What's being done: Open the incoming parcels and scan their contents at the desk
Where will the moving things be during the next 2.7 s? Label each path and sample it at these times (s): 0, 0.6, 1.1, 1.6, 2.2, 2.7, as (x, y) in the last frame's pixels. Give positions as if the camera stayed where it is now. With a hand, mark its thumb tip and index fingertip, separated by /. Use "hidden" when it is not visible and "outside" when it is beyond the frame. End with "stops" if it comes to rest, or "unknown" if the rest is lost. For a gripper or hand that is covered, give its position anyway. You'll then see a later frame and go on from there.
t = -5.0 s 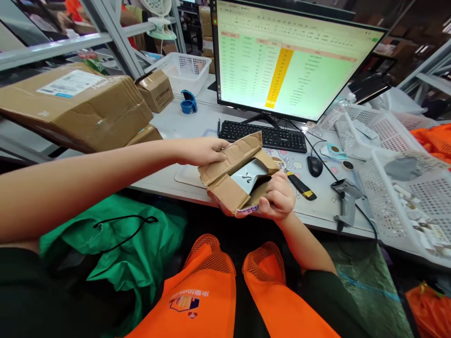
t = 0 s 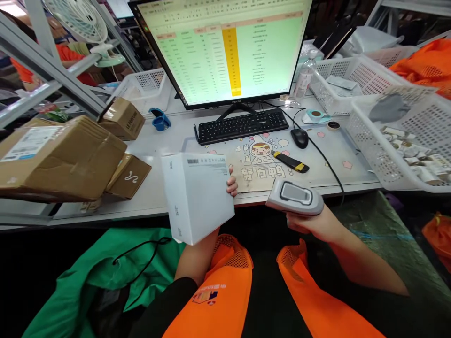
white and pale blue beauty product box: (198, 196) (218, 200) (198, 219) (182, 230) (222, 211) (208, 217)
grey barcode scanner: (296, 198) (330, 161) (332, 157) stops
left hand: (219, 172)/(231, 167) (207, 184)/(216, 183) (183, 212)/(187, 203) (167, 228)/(170, 217) (201, 206)/(209, 201) (186, 217)/(195, 207)
right hand: (283, 217)/(277, 199) (318, 161)/(322, 161) (286, 142)/(286, 141) (257, 133)/(259, 128) (261, 136)/(261, 130) (253, 129)/(256, 122)

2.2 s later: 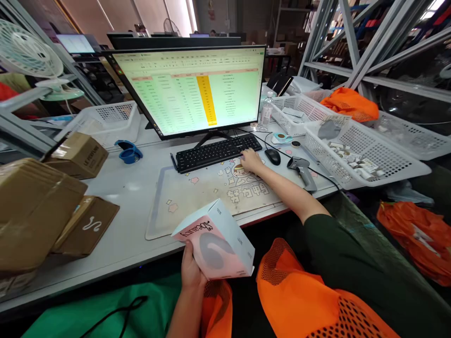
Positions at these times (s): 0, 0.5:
white and pale blue beauty product box: (214, 241) (199, 253)
left hand: (190, 241)/(199, 233) (172, 259)/(183, 243)

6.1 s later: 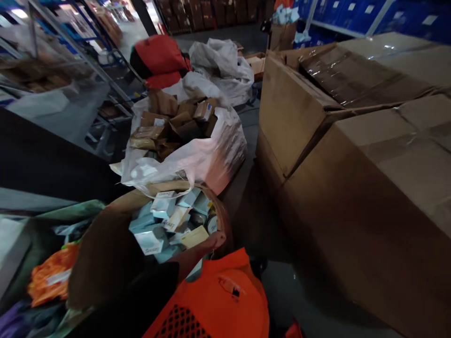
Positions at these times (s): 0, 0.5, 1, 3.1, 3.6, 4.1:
empty cardboard box with label and printed tape: (205, 111) (205, 111) (205, 111) hidden hidden (160, 133)
empty plain cardboard box: hidden hidden (178, 97) (188, 112) (187, 103) (186, 92)

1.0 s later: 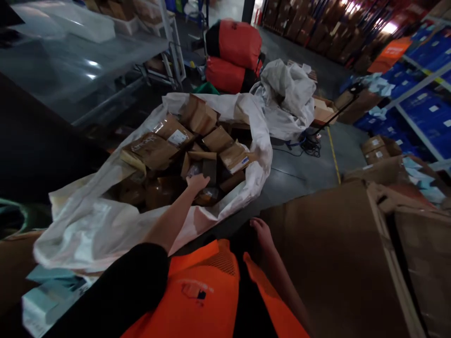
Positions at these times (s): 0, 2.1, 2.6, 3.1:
empty cardboard box with label and printed tape: (235, 158) hidden hidden (161, 182)
empty plain cardboard box: (218, 140) (222, 144) (227, 139) (233, 132)
right hand: (253, 216)/(252, 219) (230, 141)/(232, 137) unknown

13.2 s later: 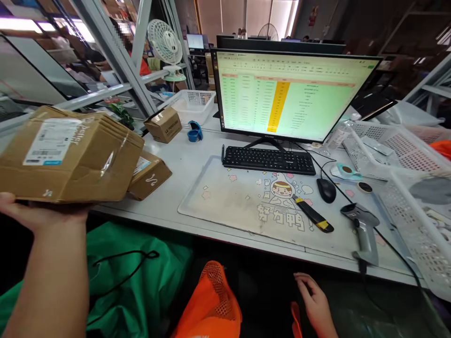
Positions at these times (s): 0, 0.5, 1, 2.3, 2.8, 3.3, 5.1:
grey barcode scanner: (362, 228) (362, 228) (366, 236) (366, 234) (373, 243) stops
large brown beauty parcel with shipping label: hidden (101, 187) (164, 206) (176, 199) (187, 199) hidden hidden
black and yellow utility knife: (313, 215) (313, 215) (313, 215) (313, 215) (309, 211) (305, 207) (307, 222)
right hand: (298, 279)/(293, 280) (374, 272)/(377, 266) (352, 241)/(360, 241) (369, 239)/(377, 236) (288, 169)/(291, 163) (295, 183)/(299, 179) (305, 228)/(304, 215)

